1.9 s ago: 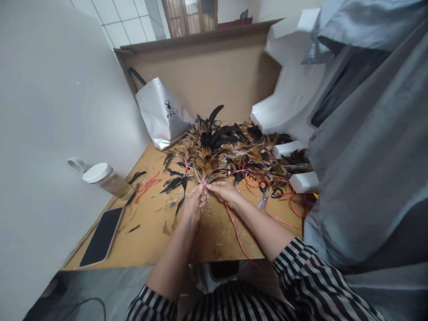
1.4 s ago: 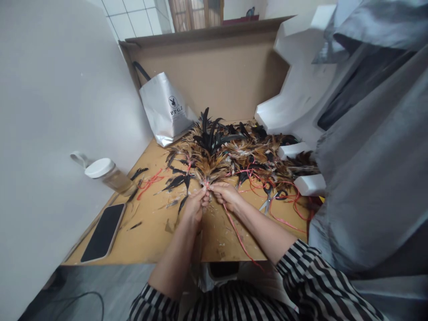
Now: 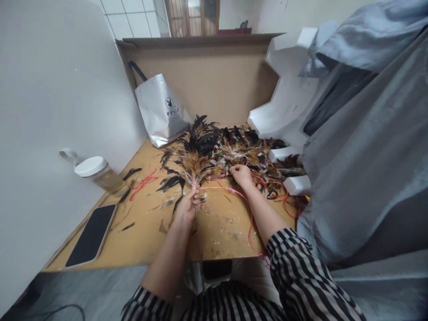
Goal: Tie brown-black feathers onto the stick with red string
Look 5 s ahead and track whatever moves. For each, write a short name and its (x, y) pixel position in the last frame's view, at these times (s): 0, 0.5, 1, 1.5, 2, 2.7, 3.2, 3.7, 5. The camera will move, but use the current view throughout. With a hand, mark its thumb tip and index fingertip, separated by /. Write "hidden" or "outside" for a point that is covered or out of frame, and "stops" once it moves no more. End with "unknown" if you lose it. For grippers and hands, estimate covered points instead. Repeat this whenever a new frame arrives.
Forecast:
stick with brown-black feathers tied on: (195, 167) (195, 166) (195, 165) (195, 166) (197, 166) (198, 166) (197, 166) (198, 164) (203, 162)
long red string: (247, 205) (232, 220) (232, 220) (232, 220) (232, 220) (230, 224) (229, 222) (226, 229) (221, 232)
small brown-black feather tuft: hidden (231, 174) (226, 161) (220, 158) (212, 165) (204, 168) (200, 168) (202, 167) hidden
right hand: (231, 170)/(229, 172) (228, 169)/(229, 170) (221, 170)/(223, 171) (217, 171)/(222, 172) (208, 177)/(211, 179) (197, 183)/(202, 184) (199, 183)/(203, 185) (201, 185)/(201, 190) (196, 185)/(200, 190)

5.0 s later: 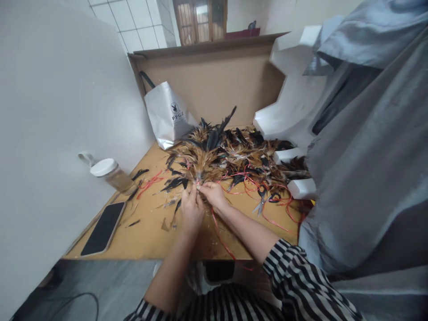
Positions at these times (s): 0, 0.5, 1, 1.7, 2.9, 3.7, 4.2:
stick with brown-black feathers tied on: (203, 163) (201, 162) (201, 162) (195, 165) (191, 165) stops
long red string: (219, 232) (221, 230) (222, 226) (219, 226) (227, 219) stops
right hand: (195, 186)/(200, 190) (198, 185)/(203, 189) (200, 184)/(201, 188) (202, 182)/(204, 180) (225, 166)/(224, 165) (230, 169)/(230, 169) (223, 186)/(225, 188)

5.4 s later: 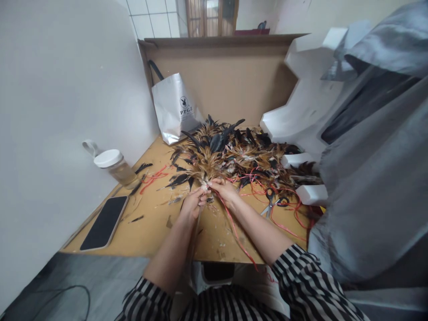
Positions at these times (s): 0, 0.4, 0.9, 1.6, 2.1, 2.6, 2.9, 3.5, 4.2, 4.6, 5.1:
stick with brown-black feathers tied on: (207, 165) (207, 165) (207, 164) (203, 166) (211, 164) (213, 162) (209, 163) (208, 165) (189, 160) (189, 159) (192, 163)
long red string: (233, 227) (232, 228) (231, 227) (229, 231) (231, 233) (238, 234) (237, 232) (232, 227) (244, 214) (232, 223) (232, 223)
left hand: (207, 188)/(206, 188) (206, 186)/(206, 188) (209, 187)/(208, 191) (206, 188)/(205, 194) (207, 192)/(208, 186) (213, 189)/(212, 186) (213, 187)/(212, 196) (210, 189)/(208, 199) (189, 182)/(189, 179) stops
right hand: (207, 183)/(210, 184) (207, 183)/(211, 185) (205, 183)/(212, 184) (204, 188)/(210, 191) (205, 187)/(215, 191) (209, 182)/(218, 189) (210, 185)/(213, 190) (206, 187)/(211, 194) (222, 185)/(225, 190) (230, 173)/(227, 174) (217, 177)/(216, 178)

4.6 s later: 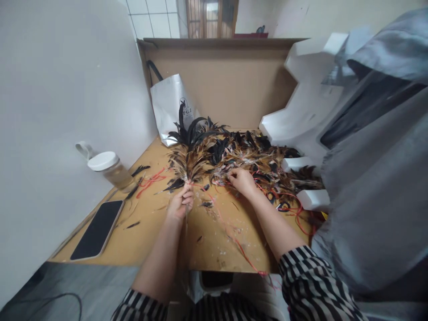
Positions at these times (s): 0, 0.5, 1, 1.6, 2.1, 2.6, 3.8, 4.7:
stick with brown-black feathers tied on: (188, 162) (191, 166) (193, 166) (192, 166) (195, 167) (201, 170) (199, 168) (204, 169)
small brown-black feather tuft: hidden (218, 174) (239, 162) (239, 162) (225, 170) (207, 174) (215, 173) (209, 175)
left hand: (187, 187)/(189, 183) (190, 188)/(191, 185) (191, 188)/(192, 185) (191, 188)/(191, 185) (194, 188)/(192, 187) (201, 189)/(200, 188) (201, 189)/(200, 189) (203, 191)/(204, 190)
right hand: (230, 177)/(227, 178) (217, 181)/(216, 182) (238, 170)/(237, 168) (239, 172)/(241, 169) (228, 176)/(226, 179) (194, 207)/(196, 207) (211, 183)/(216, 187) (203, 188)/(205, 191)

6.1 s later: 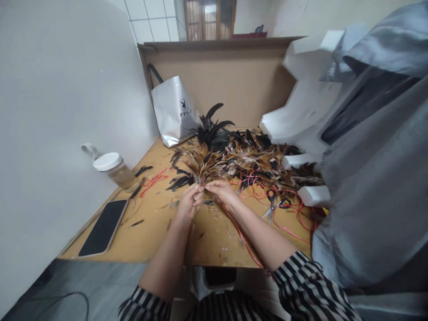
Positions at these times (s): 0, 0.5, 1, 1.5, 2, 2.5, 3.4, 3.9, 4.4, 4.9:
stick with brown-black feathers tied on: (203, 162) (205, 162) (202, 165) (203, 162) (212, 159) (214, 159) (212, 163) (210, 159) (206, 163) (207, 163)
long red string: (239, 234) (240, 235) (242, 242) (239, 237) (241, 236) (242, 234) (240, 235) (243, 235) (241, 234) (240, 238)
left hand: (201, 186)/(199, 189) (204, 186)/(204, 190) (204, 186)/(205, 183) (202, 185)/(200, 176) (209, 188)/(208, 176) (213, 189)/(198, 173) (211, 192)/(211, 183) (213, 188)/(216, 189) (210, 191)/(212, 201) (211, 192)/(213, 199)
right hand: (205, 186)/(206, 188) (205, 186)/(207, 188) (203, 190)/(203, 194) (204, 186)/(205, 187) (210, 183)/(212, 187) (212, 183)/(214, 185) (209, 186)/(211, 189) (214, 185)/(212, 189) (208, 188)/(211, 193) (205, 187)/(211, 194)

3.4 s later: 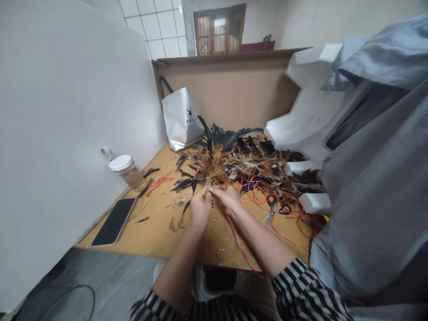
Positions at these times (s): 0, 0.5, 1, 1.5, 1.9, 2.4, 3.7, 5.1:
stick with brown-black feathers tied on: (213, 167) (211, 163) (207, 167) (208, 167) (204, 167) (189, 165) (194, 172) (193, 167)
long red string: (235, 235) (237, 235) (235, 234) (234, 237) (236, 235) (235, 232) (226, 232) (226, 232)
golden-brown feather tuft with dark tip: hidden hidden hidden hidden hidden hidden (259, 168) (261, 183)
left hand: (211, 194)/(211, 186) (212, 190)/(215, 191) (210, 193)/(211, 202) (211, 194)/(212, 201) (210, 190)/(210, 192) (193, 187)/(191, 186) (198, 191)/(198, 187) (194, 189)/(193, 186)
right hand: (209, 188)/(211, 191) (213, 187)/(212, 191) (208, 190)/(211, 195) (205, 189)/(211, 196) (207, 188)/(209, 193) (208, 193)/(211, 199) (257, 164)/(259, 164) (256, 176)/(259, 175)

